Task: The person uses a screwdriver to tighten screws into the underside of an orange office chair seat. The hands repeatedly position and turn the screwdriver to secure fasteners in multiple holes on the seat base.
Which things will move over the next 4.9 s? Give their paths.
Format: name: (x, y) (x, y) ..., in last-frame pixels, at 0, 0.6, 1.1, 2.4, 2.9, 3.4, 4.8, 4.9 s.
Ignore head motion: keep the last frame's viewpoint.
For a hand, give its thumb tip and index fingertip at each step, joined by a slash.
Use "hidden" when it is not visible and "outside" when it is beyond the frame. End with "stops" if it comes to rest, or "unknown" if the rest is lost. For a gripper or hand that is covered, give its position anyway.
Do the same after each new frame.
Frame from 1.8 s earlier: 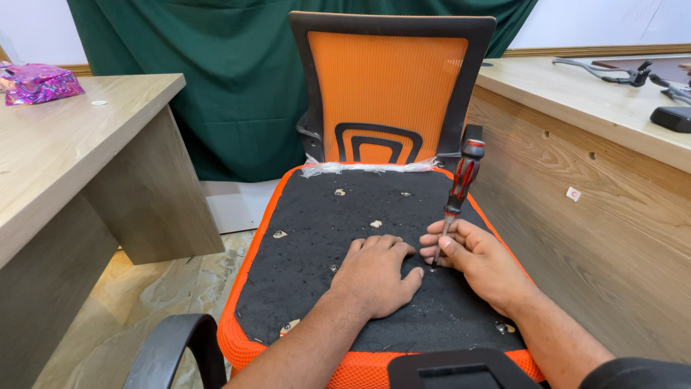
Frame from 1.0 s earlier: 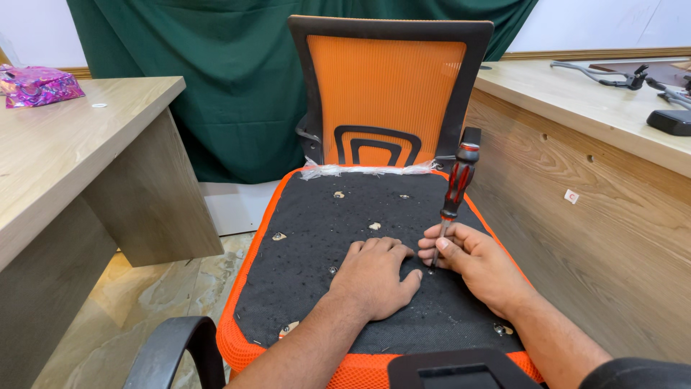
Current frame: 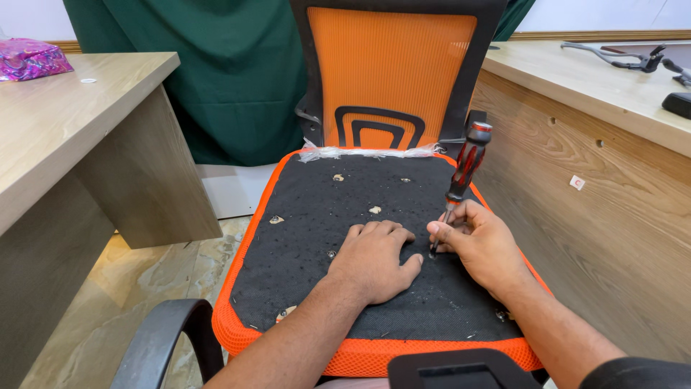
red and black screwdriver: (458, 188) (476, 192) (482, 181) (366, 193) (370, 193) (351, 187) (378, 184) (370, 185)
left hand: (417, 261)/(407, 237) (392, 244)/(397, 243) (311, 244)/(318, 242) (347, 262)/(334, 263) (350, 261)/(337, 264) (352, 257)/(342, 258) (365, 256)/(362, 245) (364, 253)/(363, 242)
right hand: (434, 226)/(441, 227) (441, 223)/(446, 219) (440, 196)/(431, 201) (344, 223)/(347, 226) (352, 219)/(340, 210) (348, 220)/(333, 219) (361, 189)/(360, 190) (358, 193)/(351, 193)

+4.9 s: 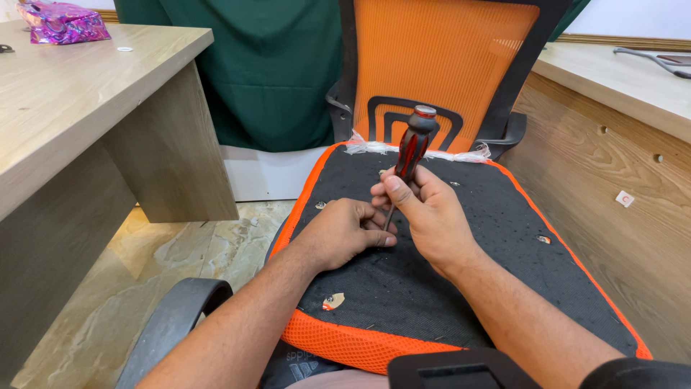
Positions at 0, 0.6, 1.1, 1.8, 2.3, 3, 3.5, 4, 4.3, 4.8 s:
left hand: (392, 241)/(391, 231) (394, 231)/(395, 227) (394, 233)/(392, 227) (395, 232)/(390, 227) (395, 231)/(389, 227) (394, 229)/(385, 224) (392, 226)/(385, 224) (394, 227)/(381, 225) (398, 221)/(396, 224) (397, 221)/(395, 222)
right hand: (394, 179)/(385, 179) (390, 136)/(400, 168) (386, 144)/(398, 164) (387, 170)/(391, 170) (397, 175)/(391, 182) (398, 178)/(383, 177) (398, 179)/(381, 179) (400, 181)/(382, 178) (396, 184)/(376, 180) (400, 183)/(378, 184)

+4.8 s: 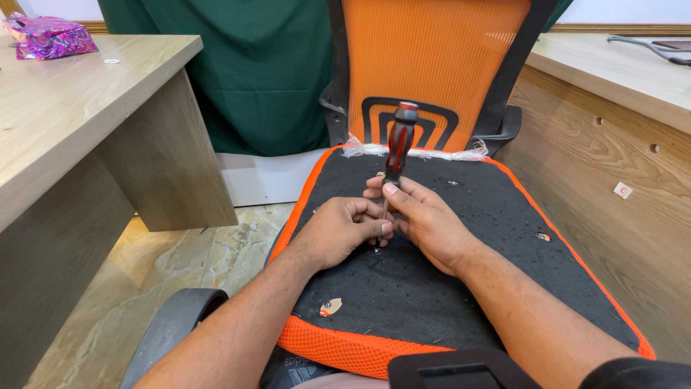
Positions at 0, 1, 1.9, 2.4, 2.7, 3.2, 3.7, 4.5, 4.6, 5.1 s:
red and black screwdriver: (393, 173) (389, 173) (394, 173) (387, 172) (392, 171) (406, 174) (390, 171) (359, 174) (358, 172) (385, 171)
right hand: (393, 186)/(371, 187) (380, 201)/(368, 198) (381, 199)/(369, 200) (383, 199)/(371, 197) (382, 199)/(369, 202) (381, 201)/(365, 198) (374, 205)/(360, 197) (373, 207)/(359, 197) (372, 210)/(361, 198) (378, 204)/(364, 198)

